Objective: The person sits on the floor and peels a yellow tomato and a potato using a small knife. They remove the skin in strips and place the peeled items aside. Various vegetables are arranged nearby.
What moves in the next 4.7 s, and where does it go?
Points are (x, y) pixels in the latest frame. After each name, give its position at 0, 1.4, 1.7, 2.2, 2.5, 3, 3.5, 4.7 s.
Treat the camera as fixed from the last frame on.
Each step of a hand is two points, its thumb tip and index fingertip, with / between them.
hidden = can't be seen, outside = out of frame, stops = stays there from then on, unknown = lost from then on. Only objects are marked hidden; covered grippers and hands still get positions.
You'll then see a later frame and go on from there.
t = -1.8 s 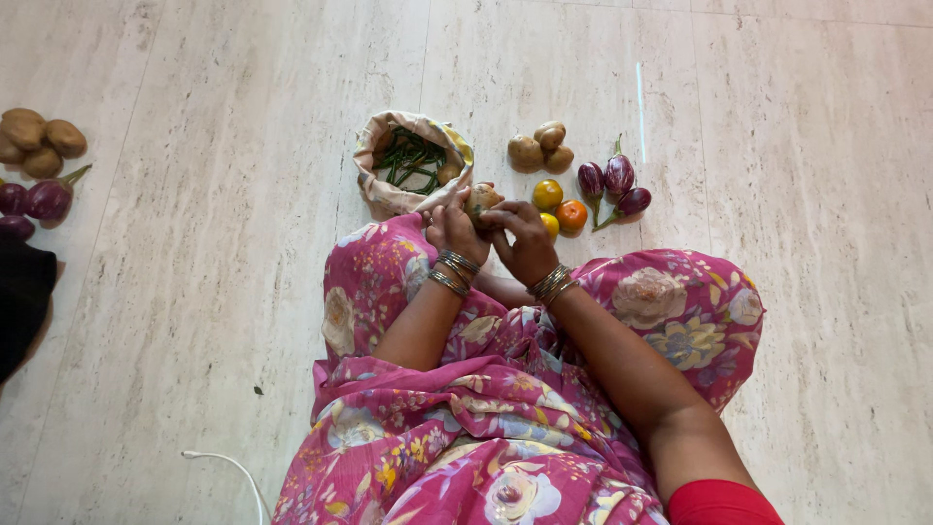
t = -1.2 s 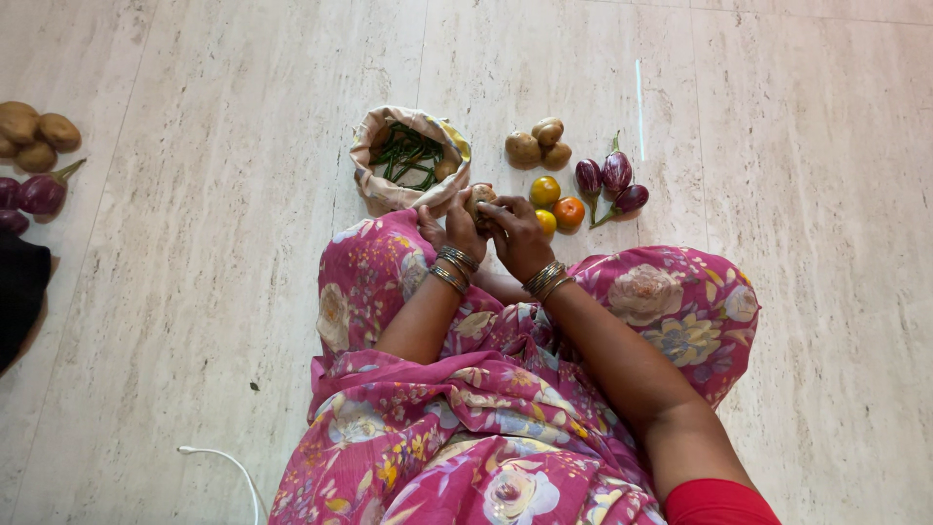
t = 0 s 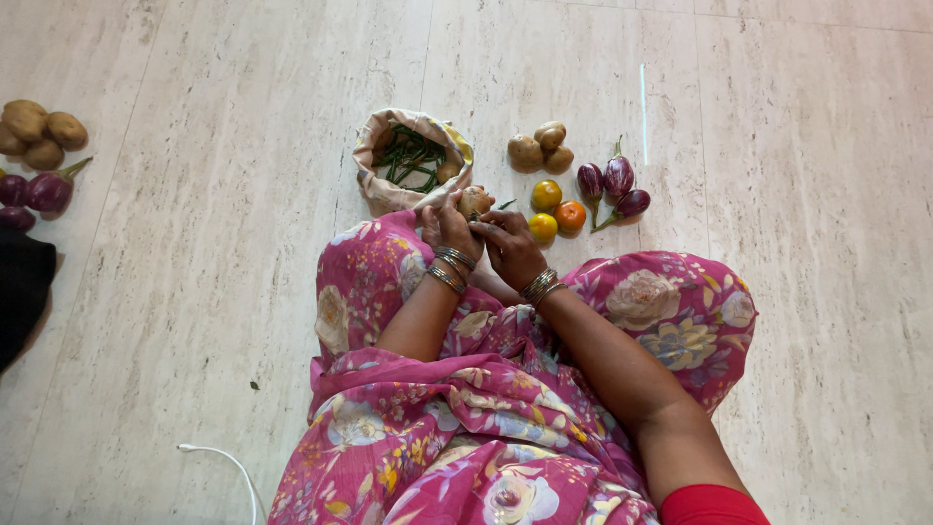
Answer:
brown potato: (474, 203) (493, 215) (486, 217) (480, 206) (492, 217) (471, 205) (495, 222) (500, 220)
left hand: (457, 193)/(477, 189) (483, 196)/(497, 194) (476, 195)/(492, 194) (465, 191)/(486, 188) (484, 198)/(499, 196) (462, 195)/(479, 194) (489, 201)/(498, 201) (495, 197)/(499, 202)
right hand: (487, 238)/(474, 224) (513, 205)/(508, 194) (499, 217)/(492, 205) (491, 231)/(481, 218) (509, 207)/(504, 197) (482, 237)/(470, 225) (511, 212)/(505, 202) (516, 210)/(509, 200)

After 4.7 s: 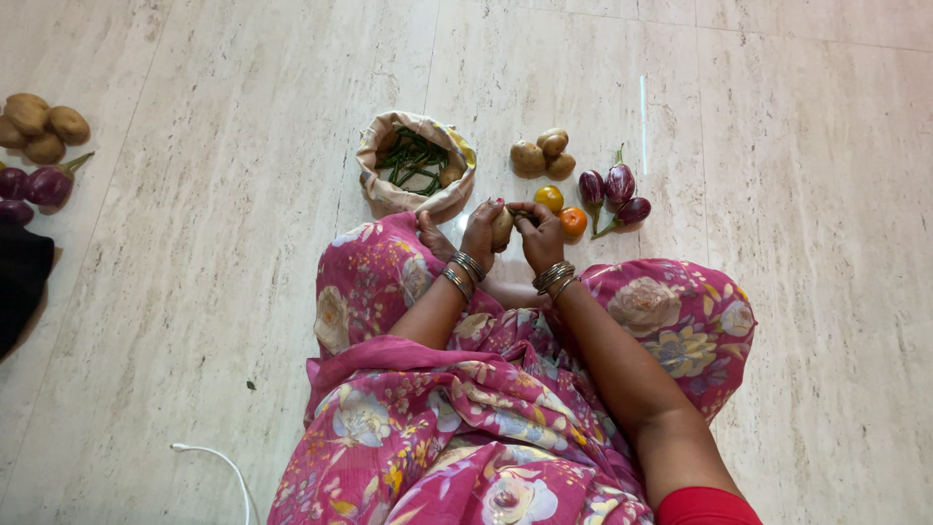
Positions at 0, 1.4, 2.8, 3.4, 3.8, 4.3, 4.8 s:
brown potato: (501, 226) (499, 231) (482, 212) (507, 232) (495, 224) (474, 212) (502, 232)
thin green bean: (516, 213) hidden (502, 210) (508, 210) (506, 208) (495, 214) (513, 216)
left hand: (498, 203)/(501, 207) (494, 209)/(509, 206) (473, 202)/(484, 198) (500, 213)/(512, 212) (484, 207)/(496, 205) (459, 191)/(467, 192) (496, 210)/(506, 214)
right hand: (518, 216)/(511, 206) (514, 227)/(500, 215) (495, 245)/(479, 228) (521, 218)/(511, 213) (502, 232)/(496, 218) (493, 240)/(483, 232) (513, 218)/(510, 211)

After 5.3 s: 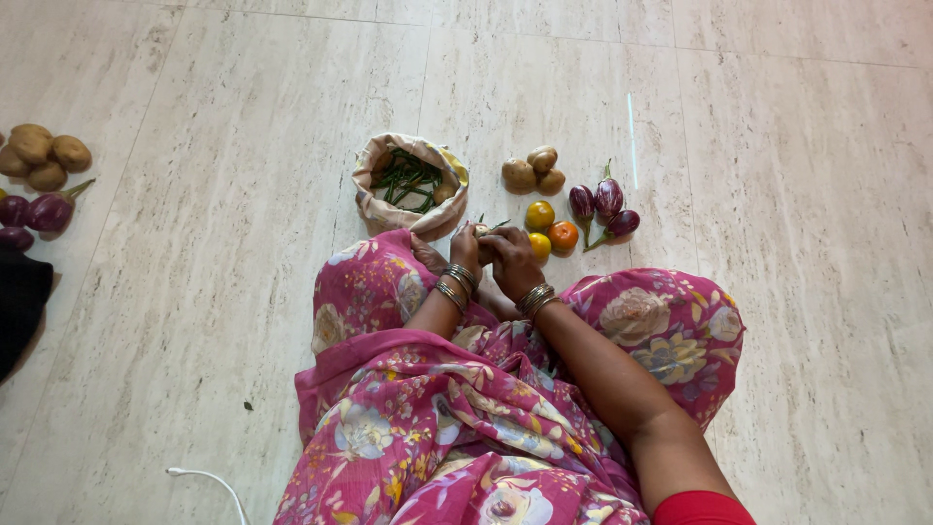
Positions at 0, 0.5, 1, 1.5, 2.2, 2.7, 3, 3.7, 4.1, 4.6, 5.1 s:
brown potato: (483, 241) (489, 238) (510, 234) (492, 221) (514, 235) (486, 215) (497, 227) (489, 224) (498, 221) (509, 233) (492, 216)
thin green bean: (493, 227) (499, 225) hidden hidden hidden hidden (511, 226) (516, 224) (519, 224) hidden hidden
left hand: (472, 223)/(485, 226) (478, 221)/(489, 218) (507, 236)/(506, 212) (493, 220)/(488, 206) (511, 231)/(516, 215) (485, 212)/(480, 203) (493, 213)/(494, 210) (491, 214)/(493, 209) (492, 221)/(490, 201) (514, 241)/(514, 214) (495, 218)/(483, 202)
right hand: (497, 253)/(484, 239) (502, 248)/(492, 236) (530, 230)/(520, 217) (516, 238)/(503, 225) (532, 226)/(520, 214) (510, 235)/(498, 218) (515, 229)/(508, 216) (511, 236)/(499, 218) (522, 227)/(516, 214) (527, 230)/(517, 218) (514, 232)/(504, 217)

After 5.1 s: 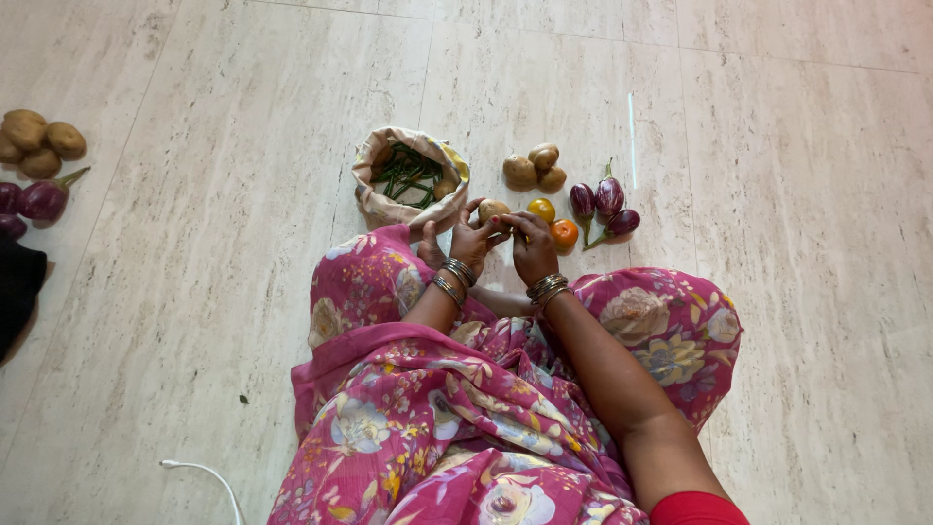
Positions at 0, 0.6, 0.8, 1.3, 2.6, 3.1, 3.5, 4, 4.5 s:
brown potato: (493, 214) (511, 233) (504, 232) (502, 220) (513, 226) (497, 223) (494, 217) (516, 238) (497, 220)
left hand: (496, 217)/(483, 200) (516, 237)/(513, 220) (509, 227)/(504, 217) (503, 226)/(496, 205) (510, 227)/(510, 209) (503, 225)/(497, 210) (491, 213)/(487, 200) (518, 240)/(522, 221) (499, 222)/(495, 206)
right hand: (515, 231)/(505, 216) (530, 228)/(521, 216) (521, 228)/(513, 215) (522, 226)/(515, 213) (535, 223)/(526, 212) (515, 229)/(510, 216) (519, 226)/(515, 214) (533, 223)/(524, 215) (514, 235)/(503, 209)

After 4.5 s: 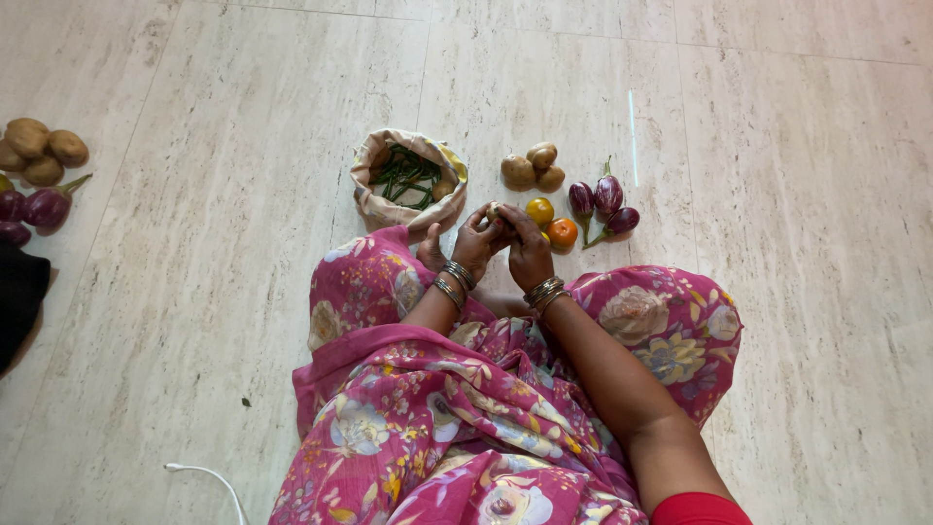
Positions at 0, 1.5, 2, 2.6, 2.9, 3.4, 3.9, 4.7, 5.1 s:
brown potato: (497, 219) (501, 218) (515, 232) (495, 214) (511, 231) (494, 214) (511, 229) (494, 215) (512, 232)
left hand: (499, 221)/(495, 204) (497, 219)/(500, 205) (515, 237)/(517, 218) (495, 215)/(495, 201) (510, 234)/(512, 213) (497, 218)/(493, 202) (511, 231)/(510, 211) (496, 215)/(496, 205) (516, 238)/(517, 220)

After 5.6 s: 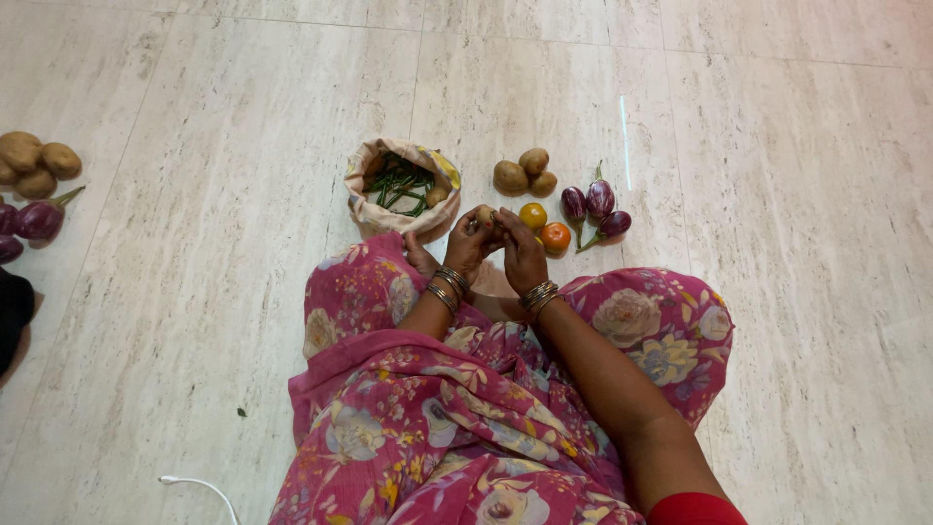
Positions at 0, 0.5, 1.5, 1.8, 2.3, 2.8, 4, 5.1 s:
brown potato: (487, 219) (512, 237) (494, 226) (504, 242) (498, 233) (496, 231) (504, 228) (504, 225)
left hand: (490, 221)/(488, 207) (513, 244)/(516, 224) (499, 225)/(500, 212) (516, 248)/(519, 232) (513, 235)/(506, 227) (497, 224)/(499, 217) (506, 224)/(510, 214) (496, 222)/(503, 215)
right hand: (507, 234)/(499, 214) (525, 231)/(513, 216) (516, 232)/(506, 215) (521, 233)/(508, 225) (517, 228)/(505, 218) (517, 230)/(510, 216) stops

